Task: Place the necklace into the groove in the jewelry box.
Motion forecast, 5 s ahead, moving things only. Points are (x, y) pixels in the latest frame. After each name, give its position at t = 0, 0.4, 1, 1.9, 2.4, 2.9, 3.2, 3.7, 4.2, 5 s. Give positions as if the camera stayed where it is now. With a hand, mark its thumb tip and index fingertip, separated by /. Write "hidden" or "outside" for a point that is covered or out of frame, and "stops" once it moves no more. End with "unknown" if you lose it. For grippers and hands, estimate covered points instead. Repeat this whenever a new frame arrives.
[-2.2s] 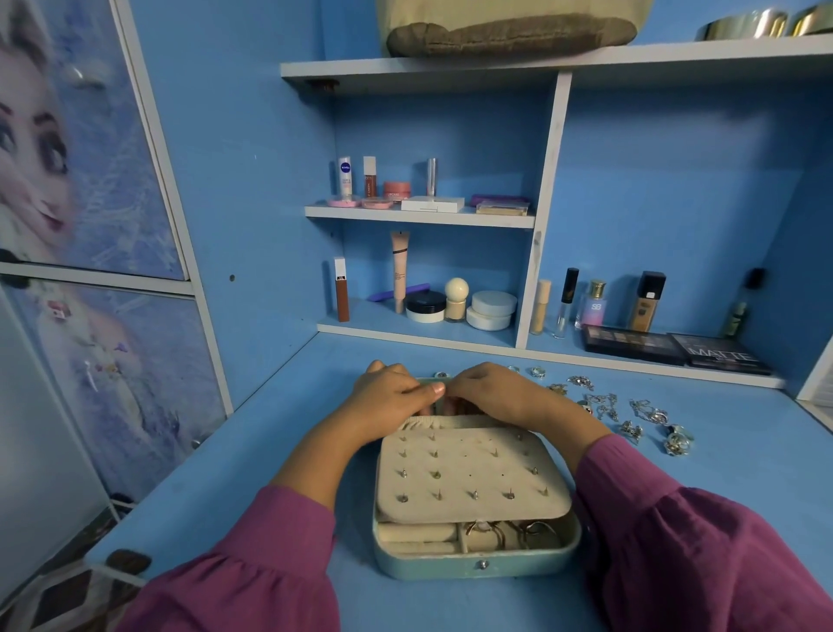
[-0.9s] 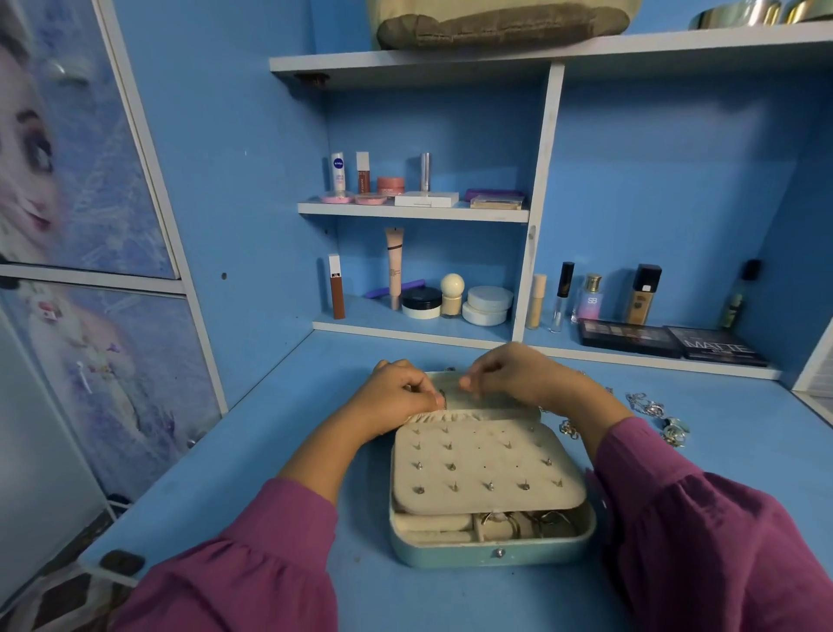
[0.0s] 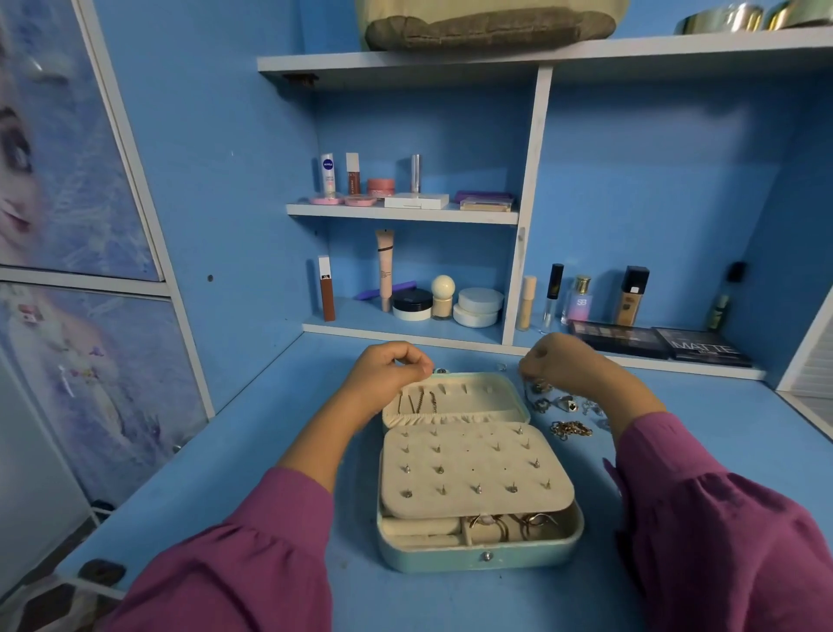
dark chain necklace: (540, 403) (504, 347) (432, 377) (411, 398) (418, 401) (430, 394) (420, 397) (402, 402) (410, 402) (421, 395)
left hand: (430, 366)/(434, 366) (452, 339)/(458, 333) (434, 357)/(436, 354) (408, 368)/(407, 376) (428, 362)/(409, 397) (430, 362)/(408, 416) (419, 351)/(405, 403) (409, 348)/(392, 399) (399, 361)/(382, 387) (415, 354)/(402, 386)
right hand: (522, 364)/(531, 380) (515, 298)/(509, 313) (436, 330)/(438, 336) (432, 401)/(425, 399) (445, 382)/(418, 384) (437, 391)/(414, 399) (443, 395)/(418, 410) (441, 398)/(420, 414) (425, 398)/(423, 408) (430, 388)/(419, 393)

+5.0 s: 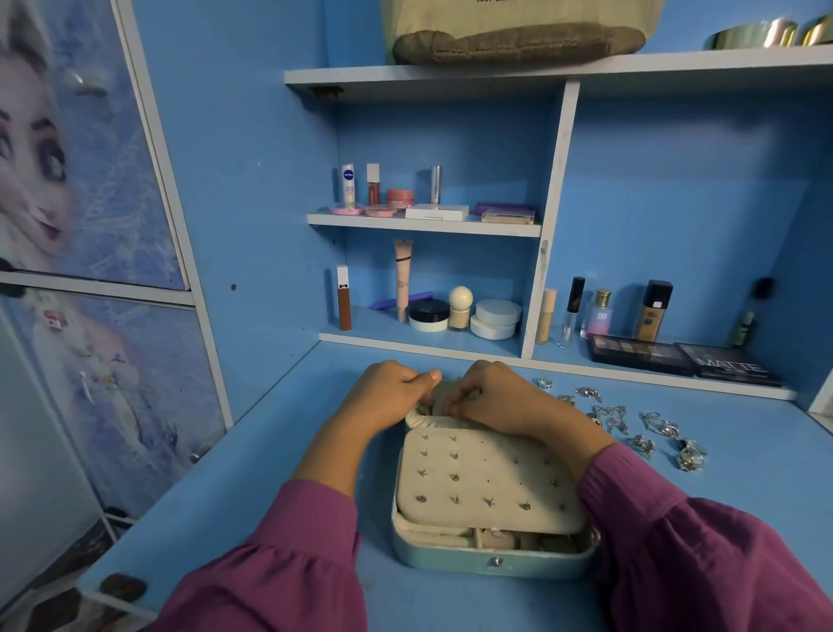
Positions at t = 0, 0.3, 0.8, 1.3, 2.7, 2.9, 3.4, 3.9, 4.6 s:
thin gold pendant necklace: hidden hidden hidden hidden (566, 406) (563, 408) (541, 369) (500, 370) (488, 389)
left hand: (435, 367)/(421, 399) (443, 366)/(434, 409) (438, 365)/(432, 406) (443, 370)/(430, 416) (469, 335)/(479, 352) (467, 345)/(476, 358) (468, 344)/(480, 358) (494, 372)/(496, 360) (489, 365)/(489, 367)
right hand: (451, 402)/(439, 407) (467, 396)/(452, 403) (470, 391)/(462, 399) (462, 402)/(455, 411) (557, 392)/(576, 397) (558, 396)/(572, 400) (561, 335)/(549, 353) (531, 312)/(518, 325) (498, 341)/(502, 347)

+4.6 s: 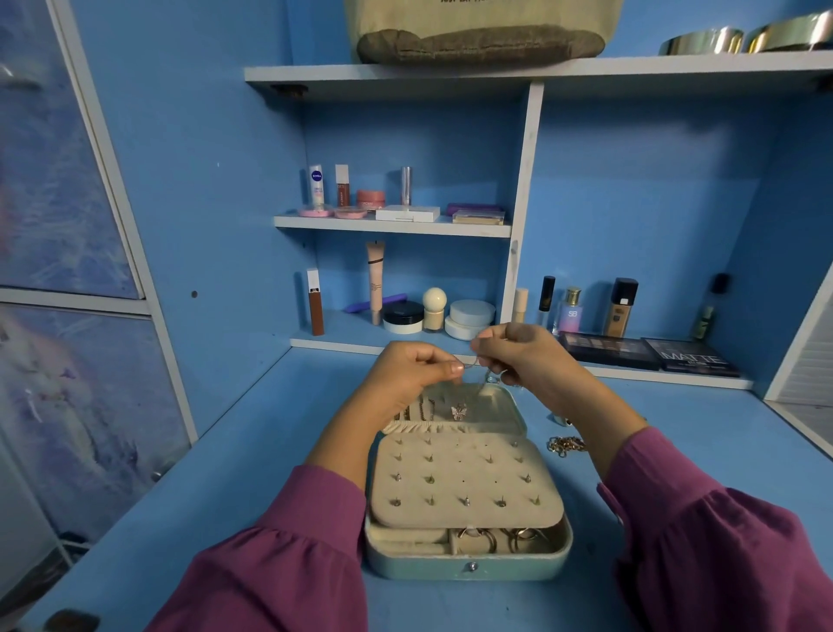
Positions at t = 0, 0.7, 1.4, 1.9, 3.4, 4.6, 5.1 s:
thin gold pendant necklace: (462, 391) (467, 403) (457, 407) (450, 413) hidden (455, 415) hidden
left hand: (462, 367)/(463, 369) (450, 375)/(452, 375) (429, 347)/(432, 346) (428, 369)/(435, 371) (461, 376)/(438, 411) (444, 402)/(452, 411) (449, 396)/(450, 422)
right hand: (471, 343)/(475, 348) (462, 367)/(465, 375) (464, 369)/(467, 378) (468, 372)/(470, 381) (453, 401)/(459, 417) (470, 422)/(469, 423) (460, 421)/(462, 422)

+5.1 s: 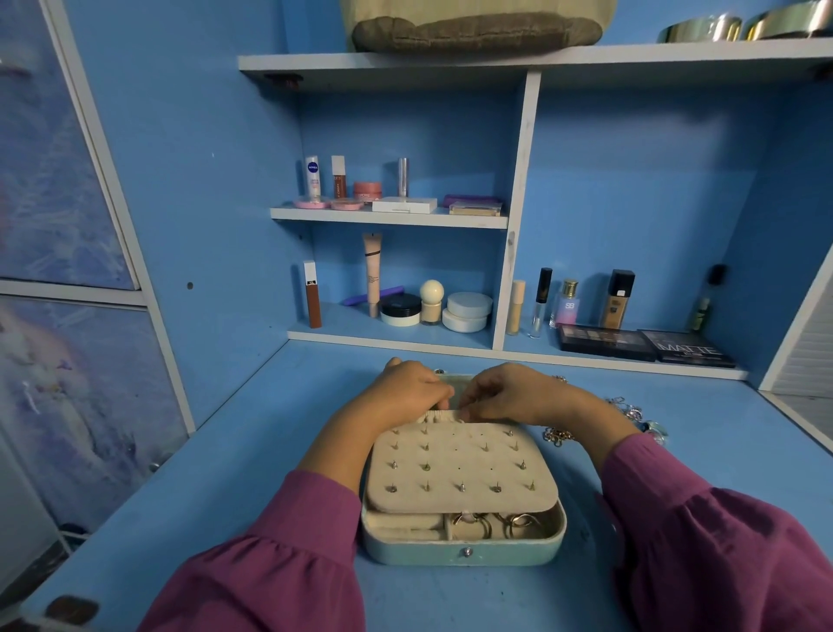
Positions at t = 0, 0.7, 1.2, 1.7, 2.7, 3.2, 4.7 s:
chunky gold necklace: (557, 435) (557, 435) (557, 435) (557, 435) (531, 394) (469, 395) (456, 400)
left hand: (446, 387)/(447, 412) (454, 367)/(441, 409) (459, 372)/(446, 408) (461, 393)/(452, 402) (454, 378)/(454, 384) (479, 384)/(487, 368) (438, 373)/(458, 378)
right hand: (456, 411)/(458, 412) (453, 378)/(473, 413) (458, 400)/(458, 409) (542, 399)/(545, 402) (533, 339)/(538, 347) (488, 333)/(488, 321) (477, 379)/(464, 380)

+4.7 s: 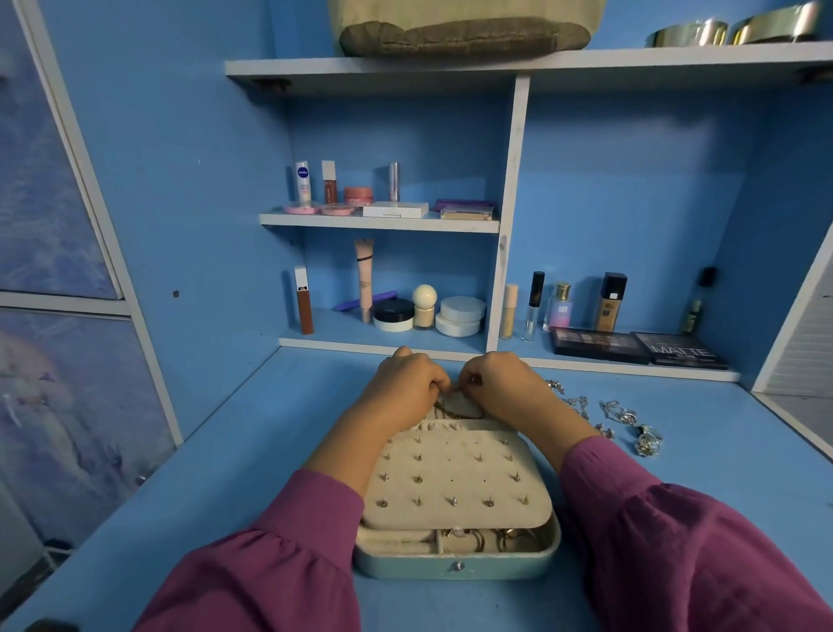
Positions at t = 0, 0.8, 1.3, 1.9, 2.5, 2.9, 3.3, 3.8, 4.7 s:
chunky gold necklace: (449, 407) (401, 390) (420, 401) (418, 404) (426, 409) (422, 406) hidden hidden (419, 405)
left hand: (431, 379)/(452, 384) (402, 366)/(425, 365) (403, 373)/(423, 376) (406, 383)/(414, 386) (422, 385)/(413, 414) (419, 359)/(412, 404) (421, 363)/(411, 392) (422, 366)/(409, 395) (412, 356)/(402, 402)
right hand: (470, 385)/(457, 386) (444, 353)/(440, 359) (432, 383)/(421, 385) (426, 394)/(426, 405) (437, 417)/(442, 420) (440, 375)/(431, 401) (436, 366)/(417, 400) (434, 370)/(419, 407) (439, 364)/(421, 397)

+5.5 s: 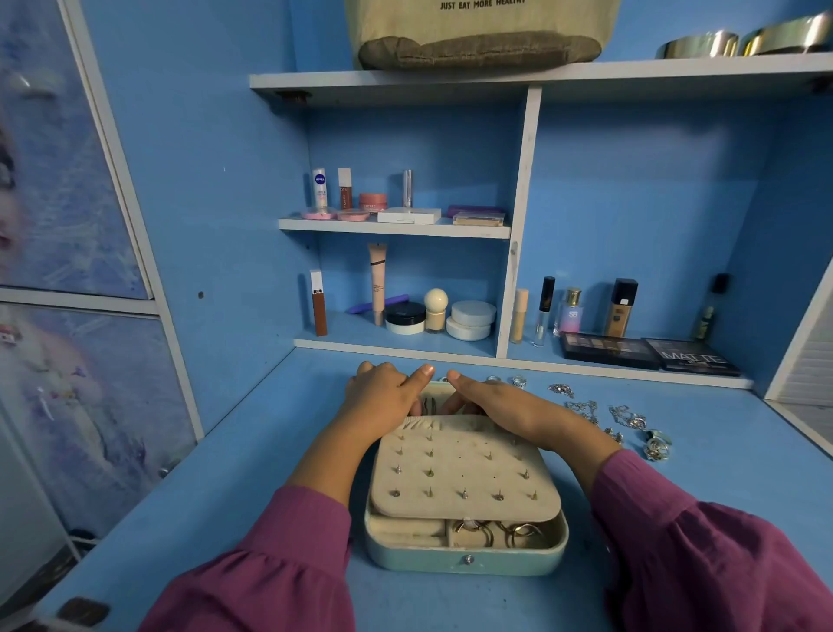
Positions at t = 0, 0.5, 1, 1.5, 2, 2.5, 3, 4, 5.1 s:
thin silver chain necklace: (583, 409) (583, 409) (583, 409) (583, 409) (583, 409) (583, 409) (583, 409) (589, 411) (514, 334)
left hand: (429, 363)/(414, 417) (433, 366)/(423, 405) (435, 368)/(429, 400) (415, 351)/(412, 398) (419, 358)/(405, 413) (414, 355)/(413, 397) (442, 368)/(444, 382) (438, 362)/(449, 373) (484, 383)/(488, 374)
right hand: (448, 367)/(438, 413) (450, 363)/(443, 411) (454, 361)/(445, 405) (452, 365)/(449, 415) (462, 409)/(454, 406) (480, 393)/(471, 390) (551, 383)/(552, 389) (583, 366)/(581, 389) (553, 253)/(539, 262)

